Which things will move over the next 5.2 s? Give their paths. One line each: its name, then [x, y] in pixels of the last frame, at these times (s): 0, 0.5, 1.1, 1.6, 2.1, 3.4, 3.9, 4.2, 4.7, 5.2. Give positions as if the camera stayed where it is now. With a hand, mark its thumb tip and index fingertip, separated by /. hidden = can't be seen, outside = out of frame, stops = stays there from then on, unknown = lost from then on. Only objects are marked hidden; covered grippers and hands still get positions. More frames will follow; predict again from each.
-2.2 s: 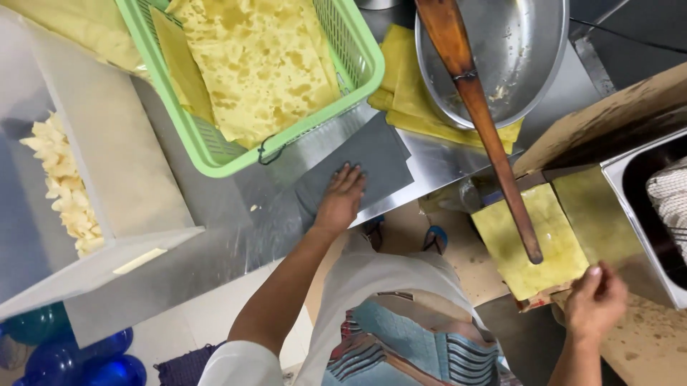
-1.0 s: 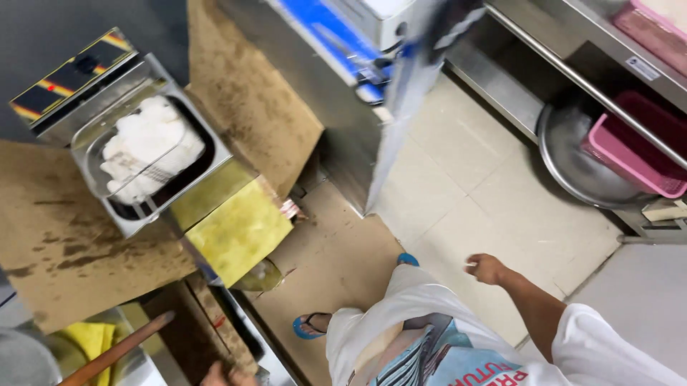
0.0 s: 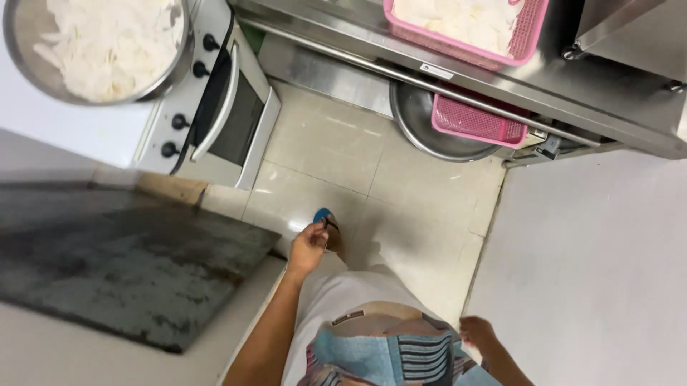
pile of thin white vegetable slices: [110, 45] [110, 45] [110, 45] [110, 45] [124, 202] [128, 197] [143, 198] [140, 197] stops
small bunch of white slices: hidden hidden hidden hidden hidden [128, 172] [160, 191] [147, 179] [149, 176] [158, 191]
left hand: [324, 236]/[323, 228] [283, 132]/[281, 128] [262, 72]/[257, 76] [143, 114]/[141, 112] [128, 222]/[126, 208] [118, 210]/[119, 201] [138, 195]/[147, 183] [138, 186]/[143, 176] [141, 195]/[148, 185] [117, 195]/[119, 185]
right hand: [461, 320]/[461, 321] [445, 152]/[442, 151] [490, 5]/[491, 7] [431, 101]/[437, 99] [153, 191]/[154, 185] [129, 176]/[124, 171] [160, 195]/[157, 186] [147, 182]/[146, 179] [142, 181]/[144, 181] [157, 192]/[160, 189]

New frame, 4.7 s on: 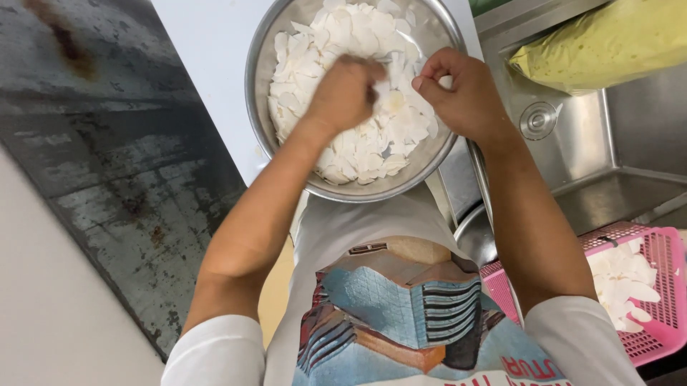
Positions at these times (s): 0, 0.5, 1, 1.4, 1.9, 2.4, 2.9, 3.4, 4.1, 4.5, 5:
pile of thin white vegetable slices: [352, 94] [360, 92] [357, 86] [362, 102] [356, 106] [362, 113] [363, 106] [353, 107] [357, 106] [356, 106] [351, 103]
small bunch of white slices: [444, 81] [399, 105] [456, 96] [401, 47] [400, 60] [415, 73] [401, 87] [388, 102] [372, 87] [387, 72] [409, 51]
left hand: [364, 94]/[385, 81] [331, 76]/[345, 56] [382, 106]/[406, 89] [335, 64]/[325, 24] [329, 65]/[338, 62] [309, 76]/[333, 35] [314, 61]/[326, 28] [337, 108]/[350, 97] [313, 114]/[316, 104] [310, 106]/[323, 108] [282, 85]/[293, 77]
right hand: [418, 82]/[423, 84] [398, 107]/[403, 101] [448, 61]/[452, 74] [379, 57]/[396, 20] [392, 77]/[388, 62] [394, 80]/[392, 62] [413, 78]/[414, 46] [378, 121]/[368, 104] [355, 95]/[350, 91] [367, 75]/[369, 62] [380, 53]/[382, 59]

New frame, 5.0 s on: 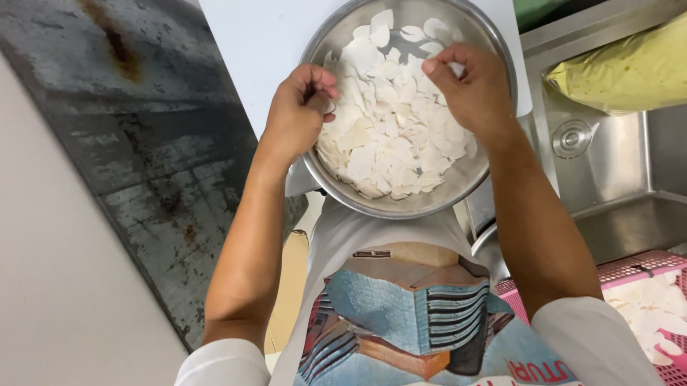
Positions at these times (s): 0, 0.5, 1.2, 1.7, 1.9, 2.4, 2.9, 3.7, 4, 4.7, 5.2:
pile of thin white vegetable slices: [392, 120] [396, 122] [393, 117] [398, 120] [392, 120] [393, 120] [400, 108] stops
small bunch of white slices: [455, 70] [438, 112] [454, 93] [473, 108] [451, 121] hidden hidden [466, 129] [470, 127] [477, 121] [431, 132]
left hand: [322, 98]/[334, 90] [359, 99]/[361, 99] [319, 108]/[335, 108] [357, 101]/[359, 105] [353, 113]/[358, 113] [349, 119]/[349, 119] [348, 130]/[349, 127] [355, 115]/[347, 108] [366, 103]/[352, 109] [351, 150]/[368, 138] [362, 149]/[365, 145]
right hand: [424, 70]/[426, 77] [416, 96]/[418, 101] [431, 85]/[439, 91] [465, 82]/[456, 82] [428, 109]/[429, 114] [408, 105]/[413, 98] [379, 151]/[375, 142] [457, 111]/[455, 117] [372, 154]/[371, 144] [465, 112]/[463, 108] [412, 142]/[409, 134]

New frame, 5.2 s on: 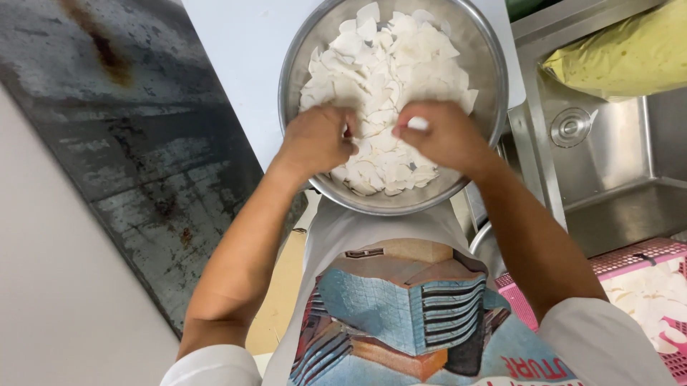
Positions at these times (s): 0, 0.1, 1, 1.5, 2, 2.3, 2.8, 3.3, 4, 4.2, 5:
small bunch of white slices: [418, 124] [446, 104] [497, 97] [534, 92] [475, 112] [450, 121] [455, 119] [428, 124] [450, 115] [461, 119] hidden
left hand: [349, 145]/[352, 140] [349, 139]/[347, 130] [378, 117]/[363, 114] [381, 99]/[367, 117] [357, 125]/[353, 118] [324, 114]/[331, 80] [373, 74]/[367, 61] [342, 112]/[347, 99] [346, 126]/[344, 114] [340, 103]/[337, 93] [357, 158]/[356, 147]
right hand: [399, 136]/[396, 127] [420, 116]/[421, 112] [469, 109]/[469, 121] [535, 60]/[530, 70] [457, 125]/[461, 131] [430, 133]/[427, 121] [424, 129]/[427, 130] [402, 132]/[404, 127] [422, 124]/[418, 113] [440, 101]/[438, 102] [389, 177]/[394, 155]

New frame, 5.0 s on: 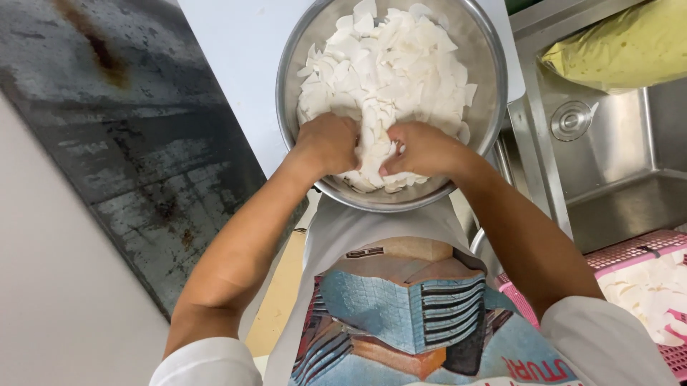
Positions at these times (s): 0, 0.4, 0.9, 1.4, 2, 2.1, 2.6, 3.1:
left hand: [352, 154]/[351, 143] [362, 124]/[365, 107] [357, 174]/[357, 162] [345, 138]/[346, 128] [322, 165]/[317, 150] [325, 169]/[321, 154] [355, 138]/[345, 126] [328, 161]/[331, 155]
right hand: [384, 173]/[389, 150] [406, 132]/[396, 99] [414, 178]/[399, 152] [412, 138]/[405, 113] [399, 189]/[397, 175] [391, 192]/[387, 180] [372, 142]/[356, 110] [382, 188]/[361, 177]

